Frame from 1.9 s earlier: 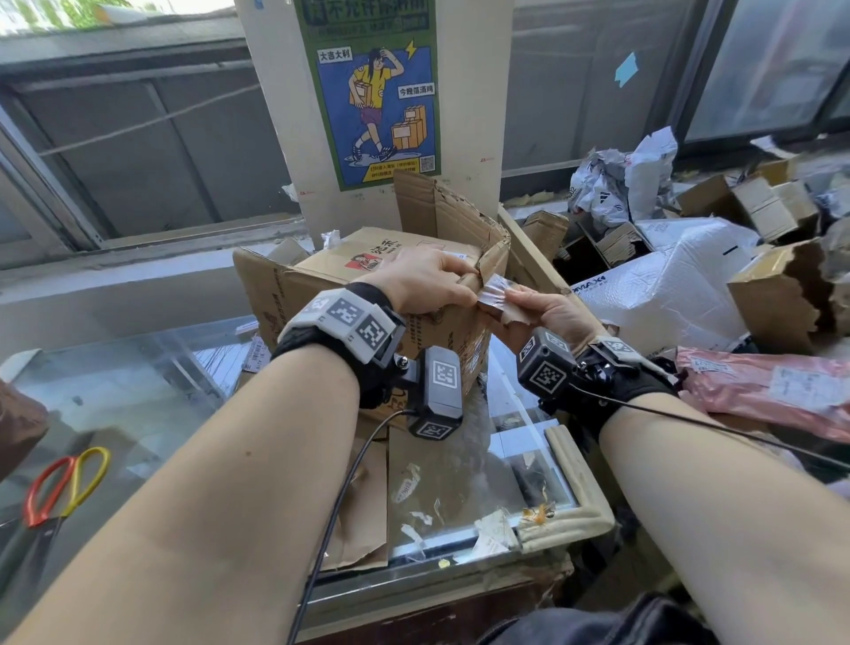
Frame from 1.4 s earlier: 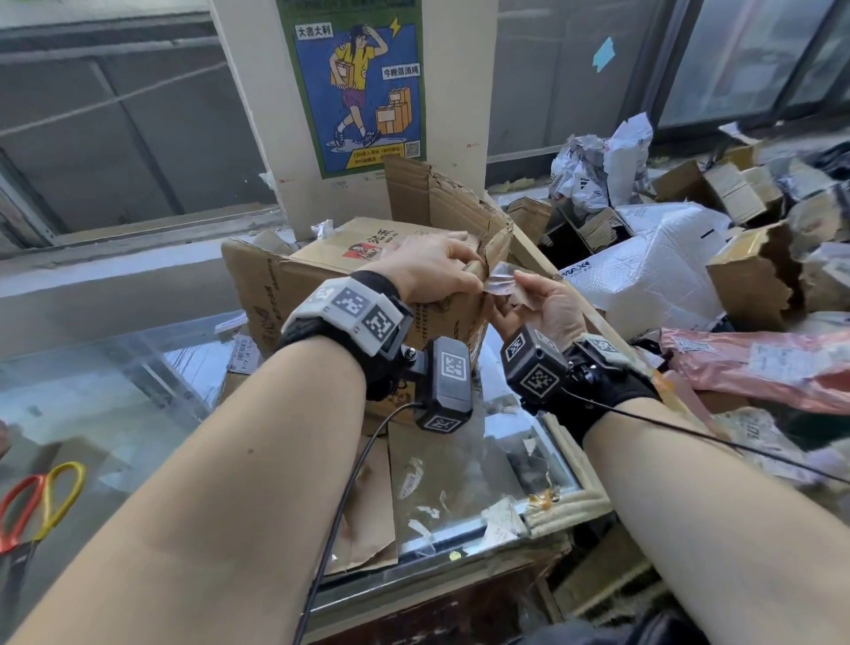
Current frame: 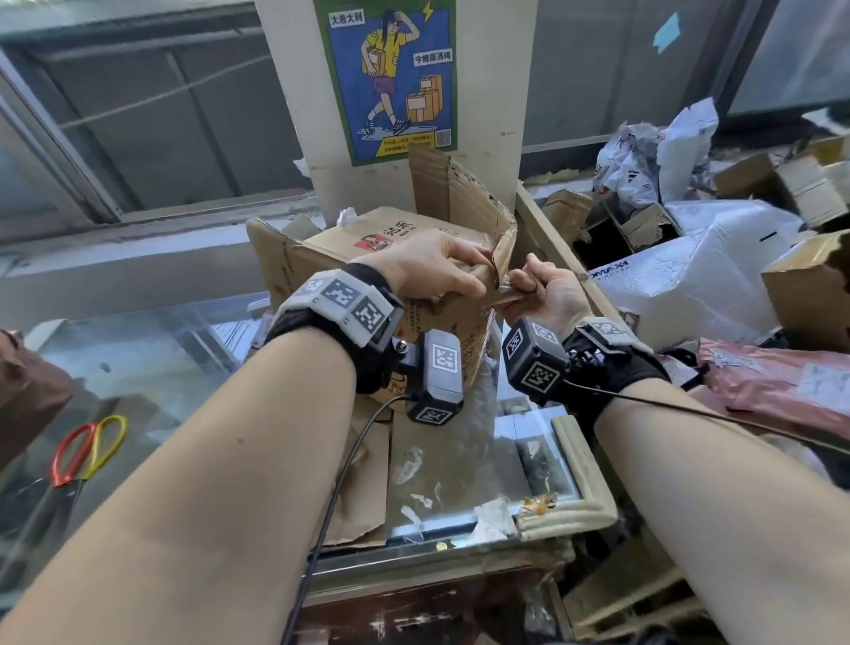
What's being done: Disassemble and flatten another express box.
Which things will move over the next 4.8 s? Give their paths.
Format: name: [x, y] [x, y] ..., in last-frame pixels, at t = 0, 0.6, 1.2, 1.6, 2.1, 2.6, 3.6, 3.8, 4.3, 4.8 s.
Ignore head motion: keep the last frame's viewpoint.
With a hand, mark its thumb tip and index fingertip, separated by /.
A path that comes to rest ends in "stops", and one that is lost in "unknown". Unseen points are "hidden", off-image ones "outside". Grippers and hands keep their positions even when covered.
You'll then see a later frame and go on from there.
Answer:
brown printed cardboard box: [382, 266] [383, 271] [394, 277] [387, 281] [389, 279] [400, 275] [390, 276] [434, 269] [443, 267] [433, 296]
strip of packing tape: [506, 294] [497, 289] [524, 294] [509, 294] [501, 294] [512, 296] [508, 301] [525, 238] [451, 231] [418, 271]
left hand: [488, 291]/[499, 269] [489, 286]/[492, 266] [511, 269]/[486, 289] [498, 264]/[484, 278] [517, 266]/[482, 285] [516, 267]/[496, 283] [518, 271]/[486, 286] [514, 198]/[497, 229] [403, 214]/[377, 222] [458, 327]/[379, 217]
right hand: [525, 261]/[543, 273] [514, 280]/[512, 258] [508, 264]/[501, 278] [515, 301]/[511, 288] [497, 285]/[502, 296] [510, 297]/[510, 301] [516, 296]/[507, 289] [537, 229]/[521, 223] [452, 221]/[437, 221] [420, 263]/[407, 270]

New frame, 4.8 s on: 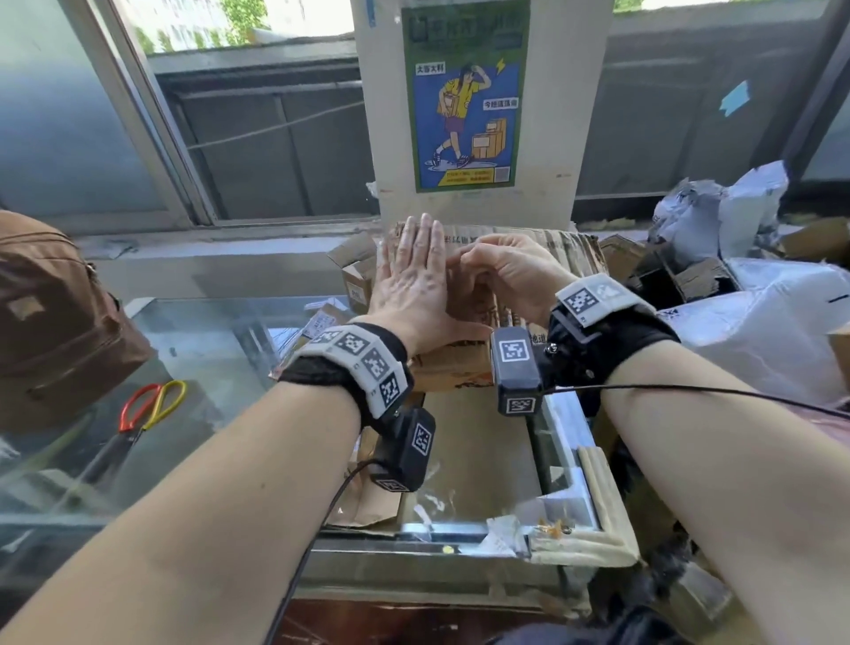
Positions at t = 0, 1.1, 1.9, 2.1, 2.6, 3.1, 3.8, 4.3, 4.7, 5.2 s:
brown printed cardboard box: [471, 299] [468, 308] [482, 309] [483, 310] [483, 313] [483, 311] [482, 306] [484, 309] [485, 314] [483, 316]
strip of packing tape: [461, 274] [466, 288] [476, 288] [479, 289] [483, 289] [484, 290] [478, 308] [468, 293] [475, 306] [483, 306]
left hand: [491, 330]/[433, 224] [478, 337]/[427, 248] [486, 321]/[467, 286] [482, 315]/[470, 287] [476, 305]/[468, 282] [468, 290]/[464, 289] [476, 289]/[467, 288] [493, 325]/[443, 236] [491, 338]/[450, 252] [493, 343]/[451, 252]
right hand: [463, 266]/[451, 271] [473, 274]/[475, 272] [490, 277]/[496, 277] [496, 277]/[499, 274] [504, 289]/[501, 237] [488, 269]/[485, 282] [461, 308]/[470, 296] [459, 300]/[484, 302] [469, 290]/[486, 292] [477, 277]/[495, 284]

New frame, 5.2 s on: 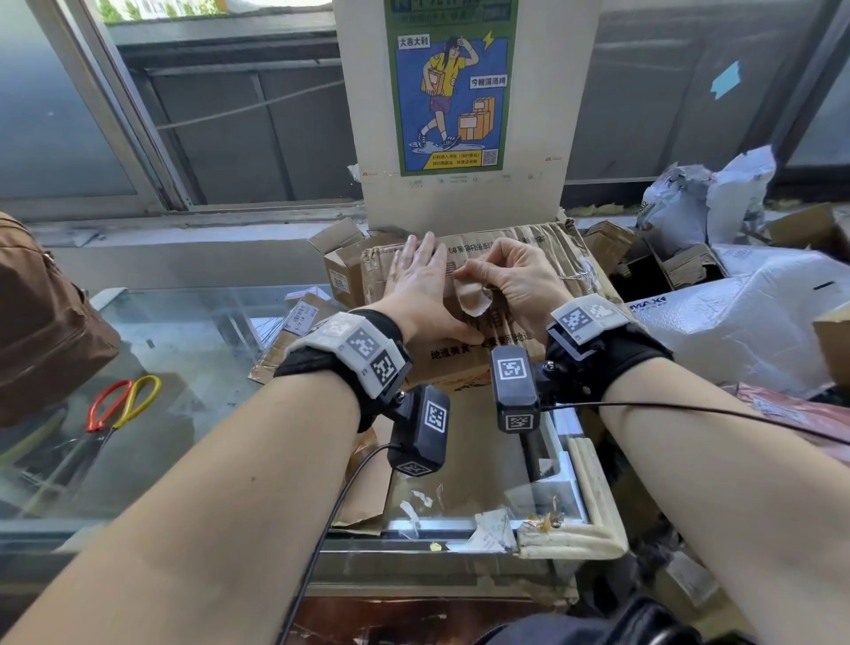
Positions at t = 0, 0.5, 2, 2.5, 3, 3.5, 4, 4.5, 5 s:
strip of packing tape: [471, 295] [486, 291] [508, 276] [498, 287] [479, 294] [494, 294] [504, 295] [510, 294] [519, 292]
left hand: [482, 334]/[438, 238] [483, 334]/[439, 238] [486, 339]/[471, 250] [485, 338]/[469, 247] [487, 340]/[468, 248] [487, 342]/[469, 251] [515, 331]/[483, 245] [514, 339]/[485, 243] [516, 343]/[488, 245]
right hand: [464, 265]/[483, 272] [481, 255]/[495, 265] [516, 243]/[533, 257] [488, 264]/[480, 253] [477, 301]/[470, 275] [482, 284]/[486, 282] [493, 280]/[503, 280] [502, 283]/[511, 283] [516, 270]/[525, 274]

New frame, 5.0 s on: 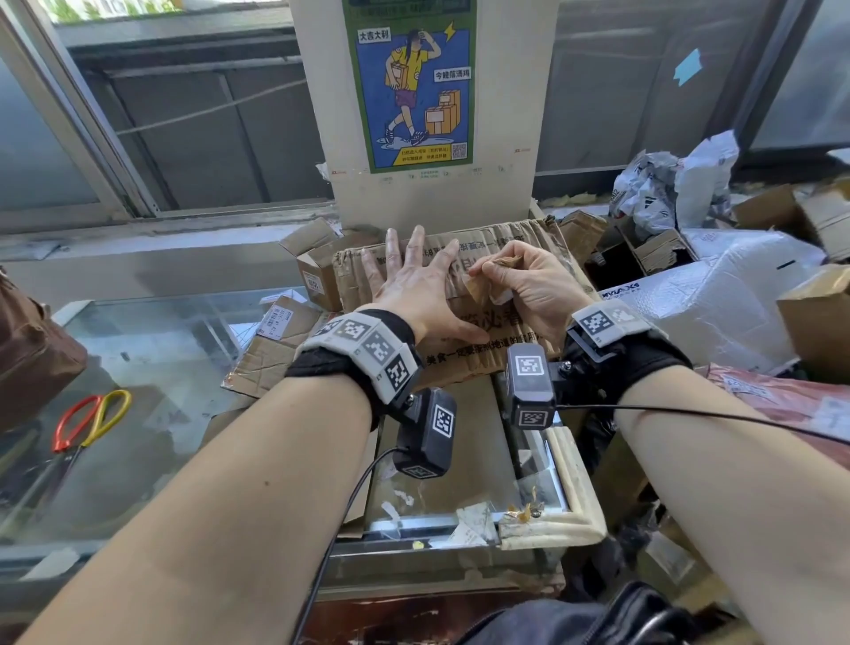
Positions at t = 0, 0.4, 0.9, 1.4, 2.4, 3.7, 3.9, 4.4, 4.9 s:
strip of packing tape: [487, 286] [493, 285] [496, 280] [497, 279] [501, 278] [532, 287] [528, 289] [529, 264] [519, 281]
left hand: [488, 337]/[456, 239] [488, 338]/[457, 238] [487, 336]/[454, 238] [487, 333]/[453, 238] [485, 329]/[451, 235] [494, 344]/[466, 242] [503, 345]/[458, 236] [515, 352]/[493, 230] [516, 355]/[490, 234]
right hand: [484, 264]/[492, 267] [495, 260]/[505, 259] [505, 253]/[518, 252] [514, 248]/[521, 252] [512, 246]/[523, 245] [533, 256]/[556, 253] [531, 247]/[550, 251] [523, 261]/[518, 251] [506, 314]/[527, 298]

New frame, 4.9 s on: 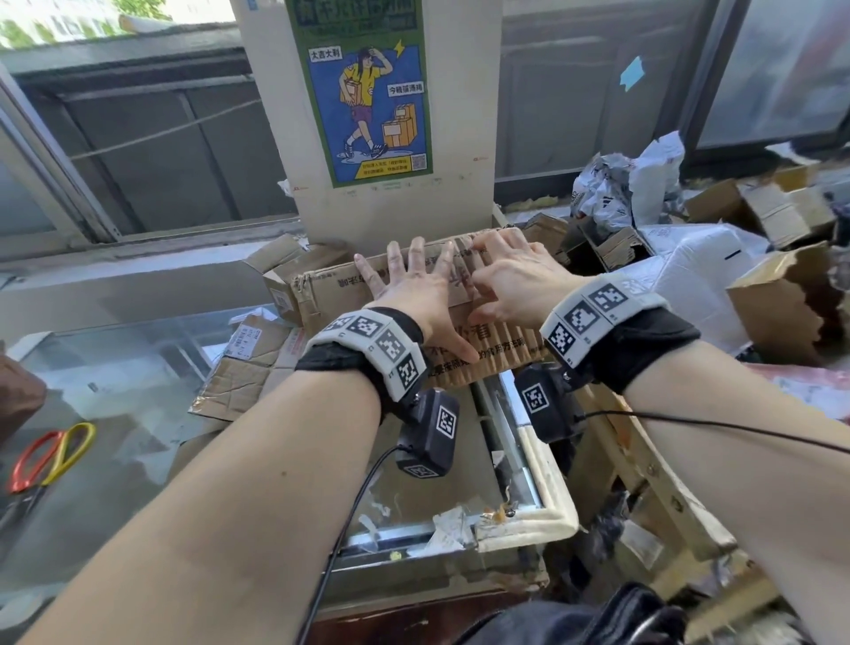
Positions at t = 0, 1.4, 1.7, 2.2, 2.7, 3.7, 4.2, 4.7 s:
strip of packing tape: [475, 286] [494, 286] [497, 287] [494, 283] [487, 291] [513, 285] [518, 282] [525, 280]
right hand: [465, 319]/[485, 302] [491, 299]/[505, 302] [498, 304]/[520, 302] [489, 301]/[488, 236] [482, 312]/[491, 292] [510, 261]/[531, 264] [524, 250]/[544, 255] [538, 245]/[560, 256]

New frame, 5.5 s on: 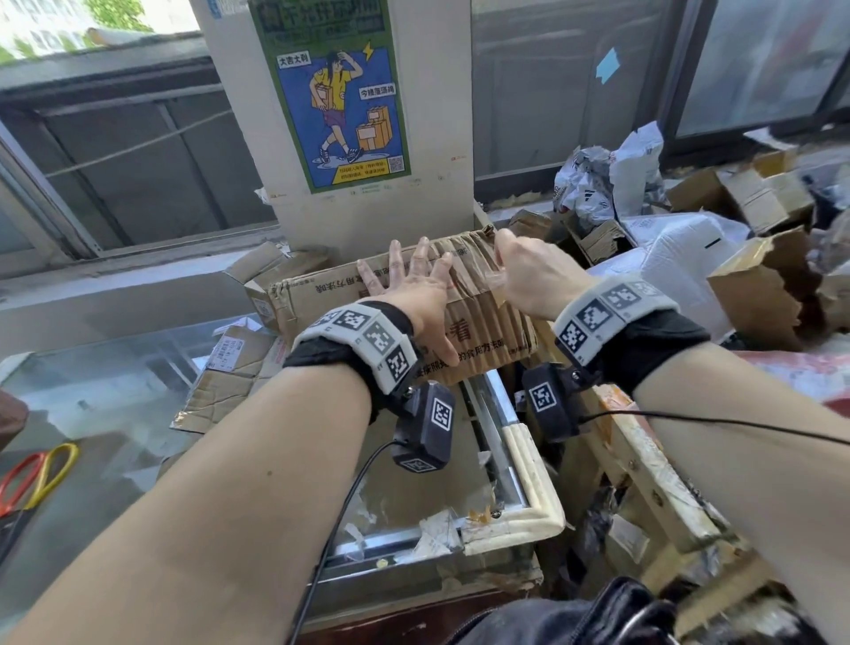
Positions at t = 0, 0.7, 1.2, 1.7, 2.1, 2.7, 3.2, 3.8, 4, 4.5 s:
brown printed cardboard box: [401, 315] [406, 315] [405, 315] [408, 315] [407, 314] [403, 311] [400, 309] [398, 305] [393, 296] [393, 292]
strip of packing tape: [495, 281] [494, 286] [511, 287] [518, 287] [524, 285] [534, 282] [536, 276] [549, 275] [542, 264] [508, 252]
left hand: [454, 365]/[444, 254] [456, 367]/[447, 256] [456, 368]/[450, 256] [455, 367]/[451, 255] [457, 366]/[450, 255] [454, 363]/[443, 254] [453, 358]/[440, 251] [448, 347]/[433, 245] [447, 343]/[434, 243] [445, 316]/[386, 235]
right hand: [508, 266]/[502, 264] [487, 282]/[513, 309] [500, 281]/[504, 298] [516, 282]/[502, 288] [532, 272]/[527, 288] [546, 272]/[536, 282] [552, 266]/[534, 275] [601, 270]/[613, 245] [592, 258]/[597, 257] [507, 244]/[510, 229]

